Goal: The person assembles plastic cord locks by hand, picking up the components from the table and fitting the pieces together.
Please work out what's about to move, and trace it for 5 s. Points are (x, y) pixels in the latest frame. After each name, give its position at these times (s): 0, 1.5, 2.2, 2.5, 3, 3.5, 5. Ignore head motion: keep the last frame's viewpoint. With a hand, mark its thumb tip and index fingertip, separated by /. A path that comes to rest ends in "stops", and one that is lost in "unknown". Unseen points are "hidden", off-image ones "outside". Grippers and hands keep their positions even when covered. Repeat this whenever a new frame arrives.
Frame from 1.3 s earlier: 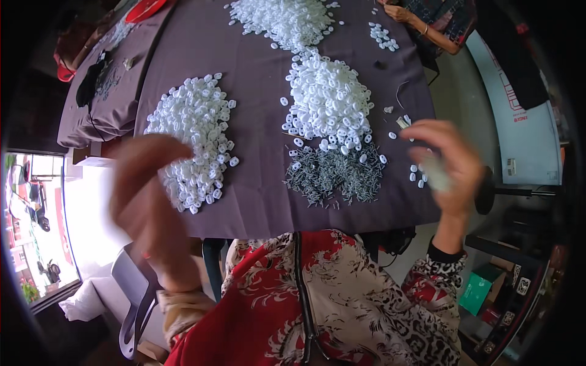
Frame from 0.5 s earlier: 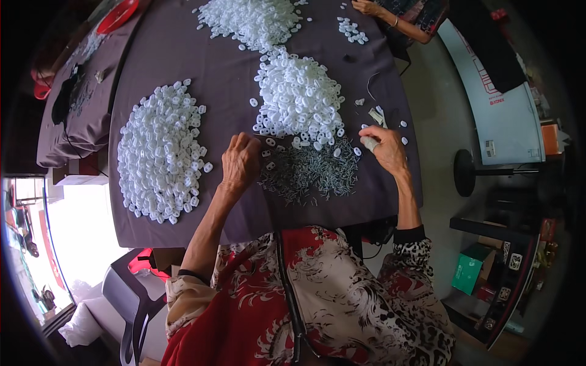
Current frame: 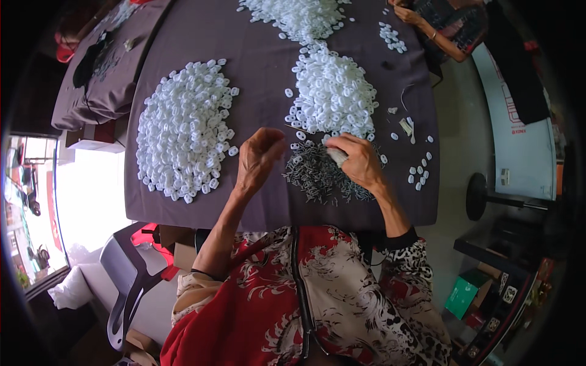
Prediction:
left hand: (282, 143)/(280, 140) (295, 135)/(295, 135) (297, 134)/(300, 129) (300, 139)/(302, 128) (302, 144)/(304, 131) (304, 146)/(304, 131) (301, 128)/(300, 122)
right hand: (336, 151)/(330, 143) (312, 137)/(310, 132) (314, 129)/(313, 127) (312, 134)/(312, 131) (314, 136)/(313, 134) (315, 136)/(313, 136) (320, 127)/(316, 125)

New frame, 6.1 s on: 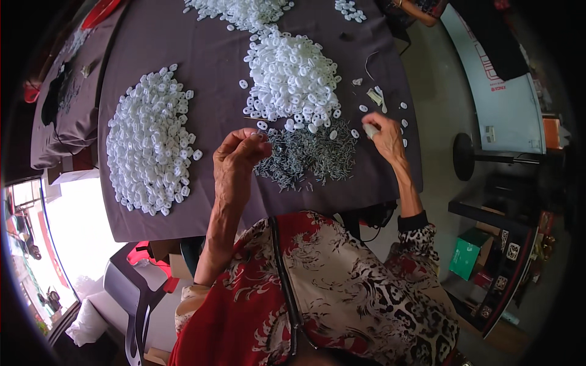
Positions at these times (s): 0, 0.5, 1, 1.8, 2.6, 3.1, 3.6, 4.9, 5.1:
white oval cord lock shell: (354, 134) (351, 134) (334, 127) (314, 124) (247, 125) (253, 131) (253, 130) (259, 123) (255, 123)
left hand: (253, 135)/(257, 134) (256, 135)/(260, 135) (257, 138)/(259, 136) (260, 141)/(262, 136) (264, 135)/(267, 129) (257, 133)/(263, 130) (256, 133)/(262, 128) (262, 133)/(267, 129) (264, 132)/(269, 129)
right hand: (364, 126)/(361, 120) (357, 135)/(353, 128) (343, 127)/(338, 120) (323, 125)/(317, 115) (275, 117)/(267, 109) (278, 124)/(269, 117) (281, 124)/(272, 117) (279, 116)/(272, 111) (278, 118)/(269, 109)

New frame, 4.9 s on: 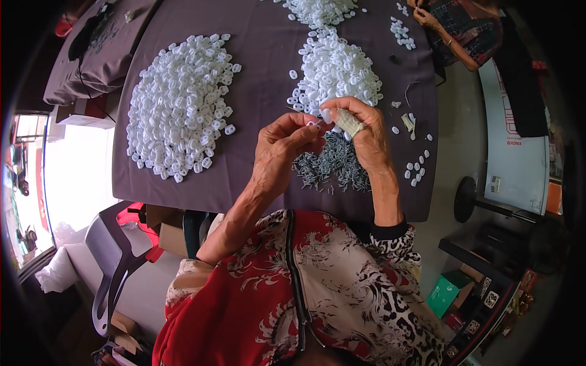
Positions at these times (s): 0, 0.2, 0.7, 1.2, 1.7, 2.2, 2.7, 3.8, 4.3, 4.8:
left hand: (311, 126)/(316, 124) (314, 126)/(318, 124) (317, 125)/(322, 125) (320, 124)/(323, 122) (321, 124)/(324, 121) (325, 126)/(322, 118) (320, 124)/(322, 126) (319, 124)/(322, 131) (321, 127)/(322, 132) (320, 130)/(322, 135)
right hand: (331, 115)/(325, 109) (332, 117)/(324, 106) (333, 115)/(327, 105) (333, 116)/(327, 106) (332, 119)/(328, 109) (330, 121)/(326, 112) (328, 129)/(325, 115) (335, 138)/(331, 126) (338, 139)/(333, 130) (338, 140)/(335, 137)

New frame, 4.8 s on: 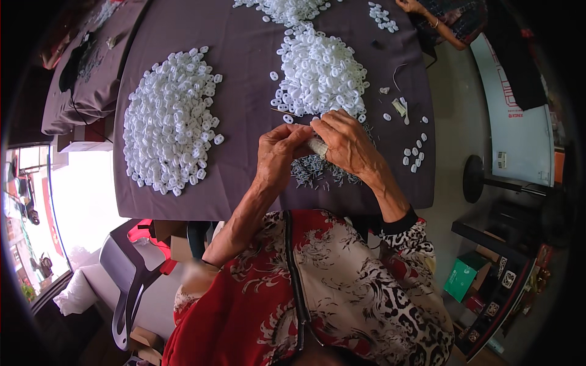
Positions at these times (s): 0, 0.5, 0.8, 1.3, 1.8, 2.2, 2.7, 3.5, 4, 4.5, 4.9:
white oval cord lock shell: hidden hidden hidden hidden (312, 139) hidden hidden (305, 136) (283, 134) (282, 133) (286, 131)
left hand: (305, 128)/(309, 133) (305, 130)/(309, 136) (305, 135)/(311, 140) (305, 137)/(311, 141) (304, 134)/(309, 139) (305, 135)/(310, 139) (310, 138)/(314, 143) (297, 133)/(304, 138) (280, 137)/(283, 136) (281, 140)/(283, 134) (288, 140)/(288, 140)
right hand: (325, 135)/(322, 133) (324, 139)/(322, 138) (325, 144)/(317, 136) (328, 145)/(320, 139) (325, 146)/(319, 138) (322, 143)/(321, 138) (327, 148)/(321, 143) (310, 139)/(309, 130) (306, 134)/(305, 128) (288, 132)/(289, 131) (292, 130)/(293, 131)

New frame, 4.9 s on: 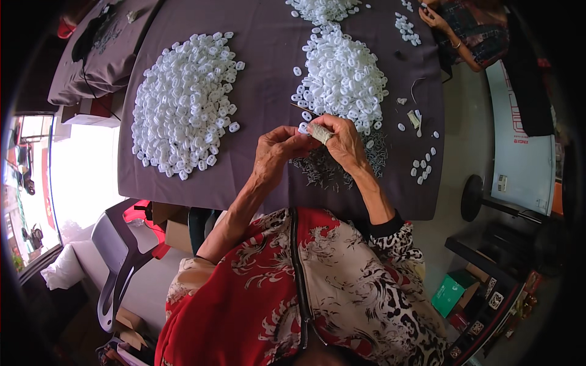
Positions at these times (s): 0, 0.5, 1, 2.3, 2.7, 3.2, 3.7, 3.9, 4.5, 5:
white oval cord lock shell: (304, 127) (304, 127) (303, 130) (304, 134) (313, 144) (311, 135) hidden hidden hidden hidden
left hand: (304, 136)/(305, 136) (302, 133)/(305, 135) (303, 136)/(303, 137) (306, 139)/(306, 142) (303, 133)/(307, 137) (297, 128)/(304, 132) (196, 101)/(193, 97) (192, 104)/(188, 98) (282, 138)/(281, 133) (300, 135)/(300, 124)
right hand: (310, 127)/(310, 129) (309, 129)/(312, 127) (309, 132)/(312, 131) (311, 136)/(314, 138) (316, 140)/(320, 145) (318, 140)/(318, 130) (314, 114)/(309, 109) (301, 106)/(305, 110) (361, 106)/(362, 105) (404, 132)/(407, 132)

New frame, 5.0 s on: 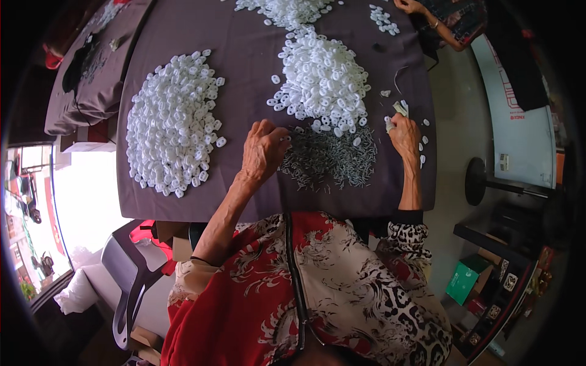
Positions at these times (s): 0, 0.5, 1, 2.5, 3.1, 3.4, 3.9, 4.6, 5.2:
white cord lock plunger: hidden hidden (278, 118) (299, 121) (304, 124) (305, 124) (307, 123) (309, 130) (308, 131)
left hand: (286, 141)/(285, 131) (279, 132)/(274, 129) (278, 123)/(277, 118) (294, 123)/(296, 122) (297, 128)/(303, 125) (299, 127)/(305, 124) (302, 127)/(307, 125) (309, 133)/(313, 133) (311, 134)/(314, 134)
right hand: (393, 124)/(395, 123) (393, 128)/(394, 126) (347, 135)/(343, 129) (316, 121)/(312, 117) (316, 126)/(315, 121) stops

